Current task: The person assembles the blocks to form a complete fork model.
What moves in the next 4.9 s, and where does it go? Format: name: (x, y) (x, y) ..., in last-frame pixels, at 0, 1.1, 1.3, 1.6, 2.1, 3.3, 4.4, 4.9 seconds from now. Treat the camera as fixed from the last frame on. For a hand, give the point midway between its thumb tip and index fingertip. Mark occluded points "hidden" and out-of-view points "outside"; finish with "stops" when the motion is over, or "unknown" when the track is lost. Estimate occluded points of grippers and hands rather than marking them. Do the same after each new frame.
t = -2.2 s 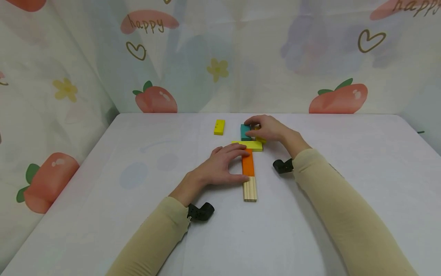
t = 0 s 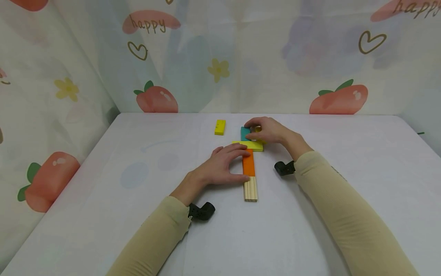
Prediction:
left hand: (257, 166) (257, 165) (257, 165) (257, 164) (255, 160) (239, 140) (231, 128) (228, 127)
right hand: (254, 132) (255, 131) (258, 130) (262, 131) (263, 137) (255, 146) stops

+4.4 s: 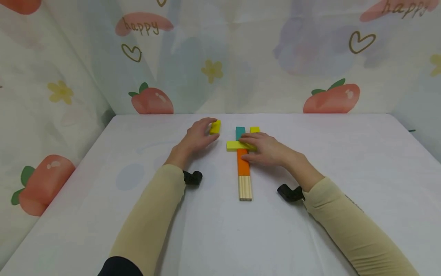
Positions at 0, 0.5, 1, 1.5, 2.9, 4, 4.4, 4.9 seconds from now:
short yellow block: (216, 127) (216, 128) (215, 128) (216, 128) (217, 130) (223, 131) (225, 133) (226, 134)
left hand: (225, 128) (223, 126) (222, 127) (222, 128) (225, 130) (232, 132) (234, 135) (234, 136)

